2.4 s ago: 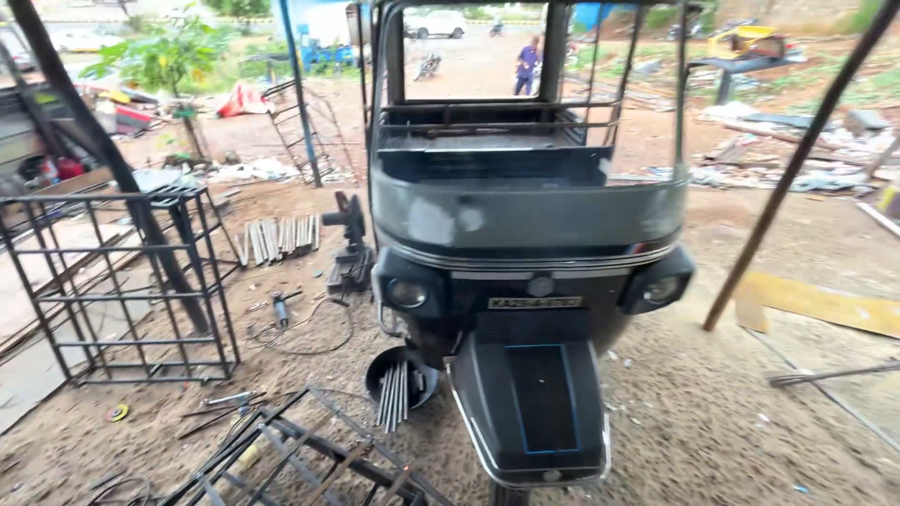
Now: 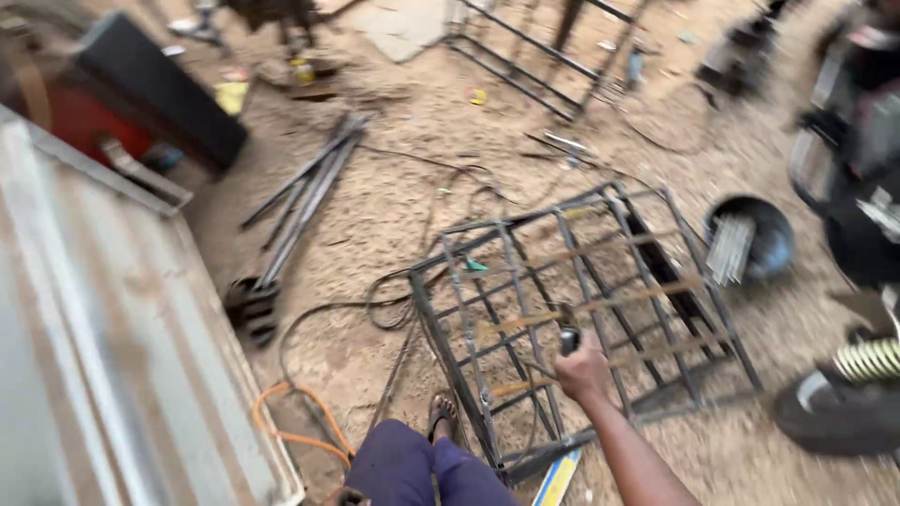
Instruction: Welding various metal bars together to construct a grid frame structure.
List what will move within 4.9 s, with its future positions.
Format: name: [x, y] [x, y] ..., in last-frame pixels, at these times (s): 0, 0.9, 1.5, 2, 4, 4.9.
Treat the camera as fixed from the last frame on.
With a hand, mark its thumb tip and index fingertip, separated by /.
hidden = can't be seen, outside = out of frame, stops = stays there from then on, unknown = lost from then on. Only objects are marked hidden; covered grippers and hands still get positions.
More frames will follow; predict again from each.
black electrode holder with cable: [568, 332] outside [624, 409] outside outside [581, 492]
left hand: [376, 493]/[365, 492] [377, 415]/[370, 410] unknown
right hand: [556, 349]/[577, 343] outside [627, 436]/[639, 420] outside outside [559, 477]/[582, 486]

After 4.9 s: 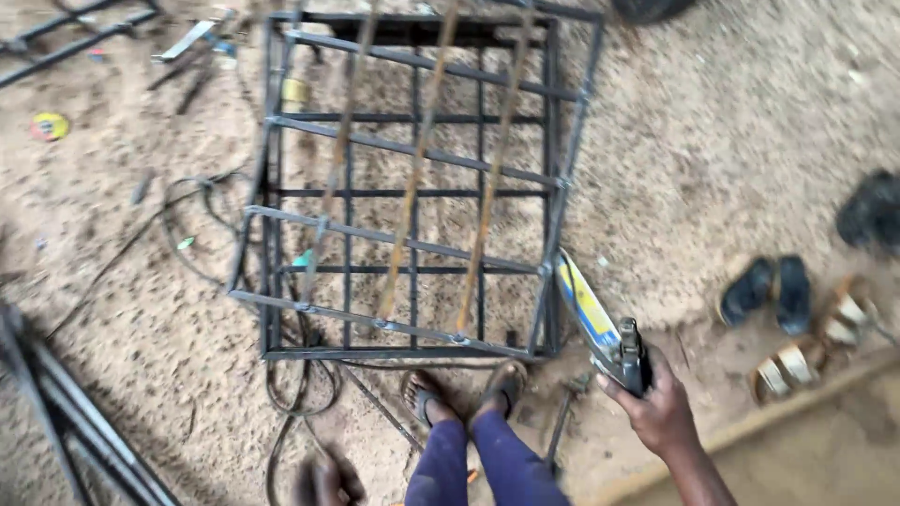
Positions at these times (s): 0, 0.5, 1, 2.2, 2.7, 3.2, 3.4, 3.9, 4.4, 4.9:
black electrode holder with cable: [630, 360] [603, 392] [624, 385] [696, 402] [660, 352] [637, 321] [600, 248] [561, 183] [555, 172] [557, 171]
thin welding rod: hidden [401, 306] [470, 274] [677, 266] [650, 240] [632, 223] [585, 172] [555, 133] [545, 126] [548, 124]
left hand: [321, 453]/[336, 449] [368, 298]/[372, 286] [448, 272]/[444, 255] [458, 346]/[443, 327] [471, 221]/[481, 181] [486, 206]/[504, 144] [487, 205]/[503, 146] [485, 199]/[502, 136] [484, 198]/[497, 140] [482, 195]/[497, 132]
right hand: [602, 379]/[624, 349] [590, 408]/[584, 382] [626, 397]/[600, 383] [656, 404]/[682, 391] unknown

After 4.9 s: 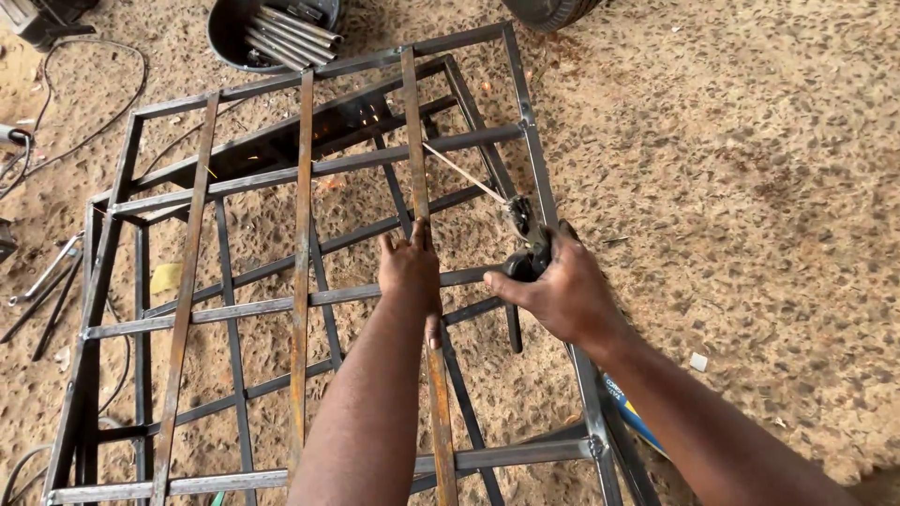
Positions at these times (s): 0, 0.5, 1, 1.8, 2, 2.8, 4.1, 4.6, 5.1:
black electrode holder with cable: [526, 249] [531, 244] [505, 246] [506, 202] [506, 203] [526, 209] [535, 240] [530, 243] [527, 247]
thin welding rod: [465, 173] [470, 170] [446, 173] [439, 142] [441, 160] [458, 162] [477, 174] [473, 177] [471, 182]
left hand: [432, 335]/[420, 227] [428, 339]/[421, 224] [426, 329]/[418, 241] [430, 324]/[423, 245] [432, 327]/[426, 237] [430, 330]/[424, 226] [414, 283]/[422, 227] [432, 350]/[423, 243] [424, 311]/[422, 245]
right hand: [491, 285]/[516, 260] [502, 276]/[527, 262] [488, 284]/[525, 217] [492, 255]/[521, 218] [498, 267]/[529, 221] [512, 264]/[555, 185] [508, 283]/[535, 259] [505, 285]/[536, 258] [507, 292]/[530, 257]

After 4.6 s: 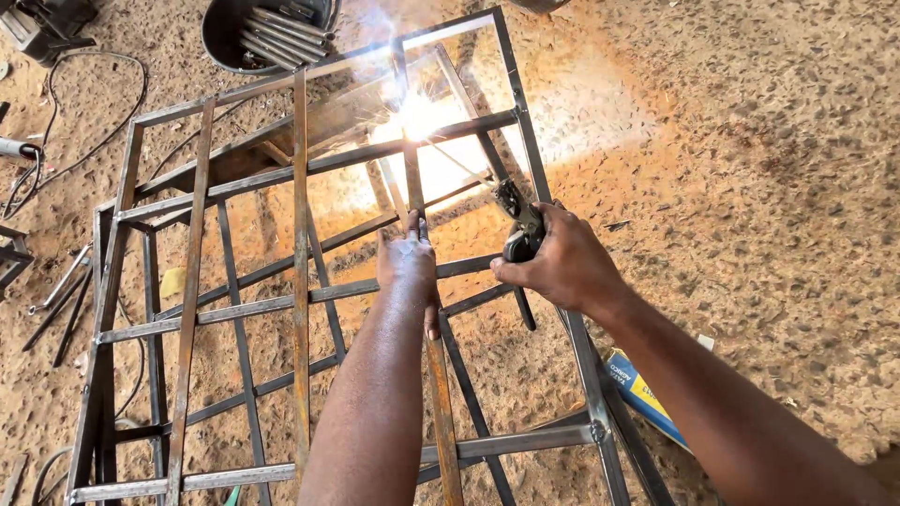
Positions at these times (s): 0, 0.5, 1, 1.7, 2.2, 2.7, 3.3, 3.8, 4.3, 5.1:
black electrode holder with cable: [519, 226] [516, 231] [519, 230] [523, 224] [525, 221] [525, 218] [525, 217] [521, 219] [567, 234] [671, 466]
thin welding rod: [458, 163] [456, 169] [455, 167] [452, 164] [457, 167] [455, 161] [458, 152] [455, 166] [484, 137] [538, 350]
left hand: [430, 338]/[419, 233] [423, 301]/[418, 236] [431, 337]/[418, 231] [427, 320]/[419, 244] [423, 328]/[419, 234] [421, 314]/[414, 232] [427, 328]/[419, 220] [427, 332]/[422, 232] [419, 330]/[414, 216] [432, 335]/[421, 360]
right hand: [495, 270]/[527, 242] [497, 276]/[519, 241] [500, 275]/[523, 241] [505, 270]/[525, 229] [504, 268]/[529, 236] [504, 263]/[530, 229] [500, 263]/[527, 236] [496, 263]/[523, 236] [530, 275]/[561, 259] outside/[654, 484]

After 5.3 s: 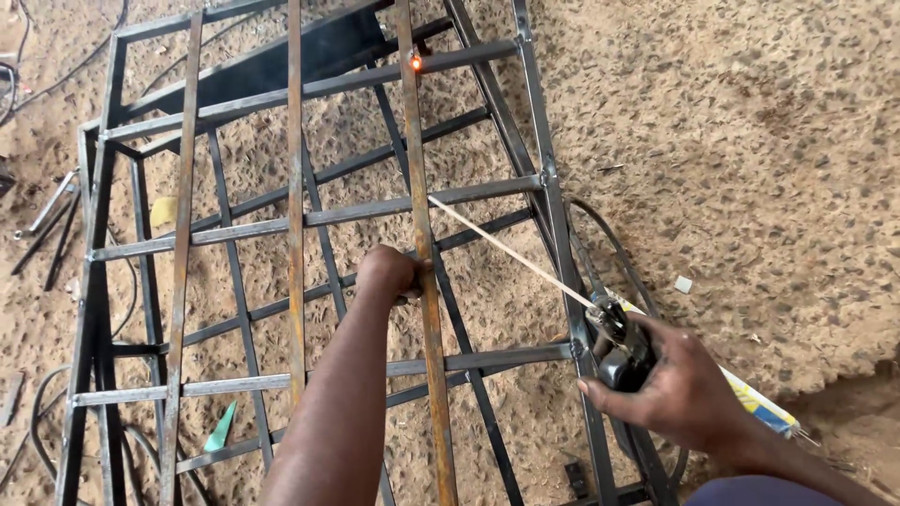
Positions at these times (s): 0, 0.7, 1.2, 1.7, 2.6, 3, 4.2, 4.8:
black electrode holder with cable: [619, 344] [598, 329] [596, 327] [594, 330] [594, 329] [588, 327] [791, 444] outside
thin welding rod: [510, 252] [500, 243] [505, 246] [502, 248] [502, 248] [499, 248] [691, 262] [654, 393]
left hand: [430, 268]/[414, 289] [426, 263]/[397, 281] [429, 262]/[410, 284] [422, 261]/[407, 281] [427, 265]/[408, 281] [429, 256]/[416, 277] [428, 251]/[405, 273] [441, 257]/[423, 260]
right hand: [591, 389]/[601, 342] [574, 368]/[578, 321] [563, 369]/[577, 334] [563, 374]/[586, 309] [565, 373]/[591, 307] [561, 375]/[589, 297] [724, 457]/[755, 426] outside

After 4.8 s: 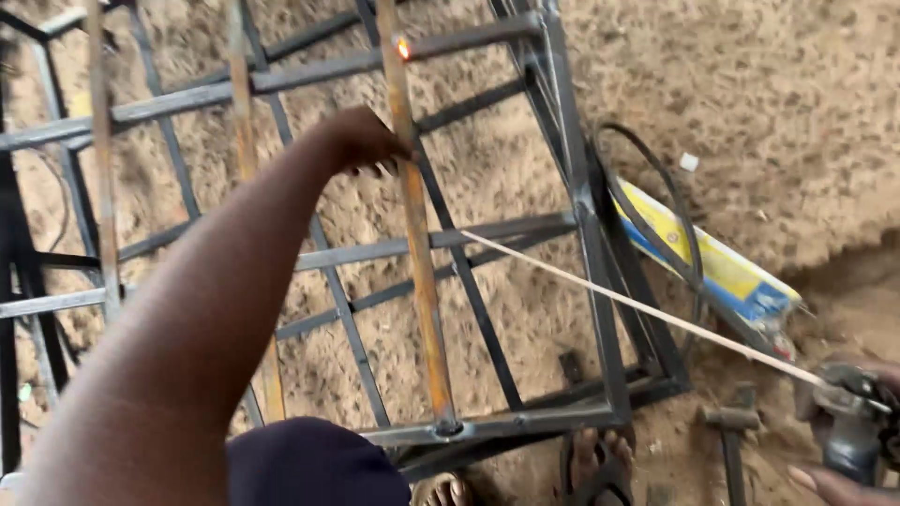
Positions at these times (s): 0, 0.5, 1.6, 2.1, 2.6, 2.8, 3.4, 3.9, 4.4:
black electrode holder with cable: [852, 426] outside outside outside outside outside outside outside [659, 502]
thin welding rod: [644, 308] [609, 374] [515, 344] [536, 369] [533, 373] [532, 367] [528, 364] [523, 357] [527, 355]
left hand: [418, 164]/[399, 171] [419, 194]/[378, 195] [416, 194]/[369, 188] [383, 190]/[372, 183] [396, 196]/[373, 185] [402, 196]/[372, 183] [417, 198]/[371, 186] [411, 198]/[364, 181] [409, 207]/[370, 193]
right hand: [832, 445]/[846, 401] outside outside/[611, 503] outside/[617, 504] outside outside/[613, 503] outside outside outside/[614, 492]

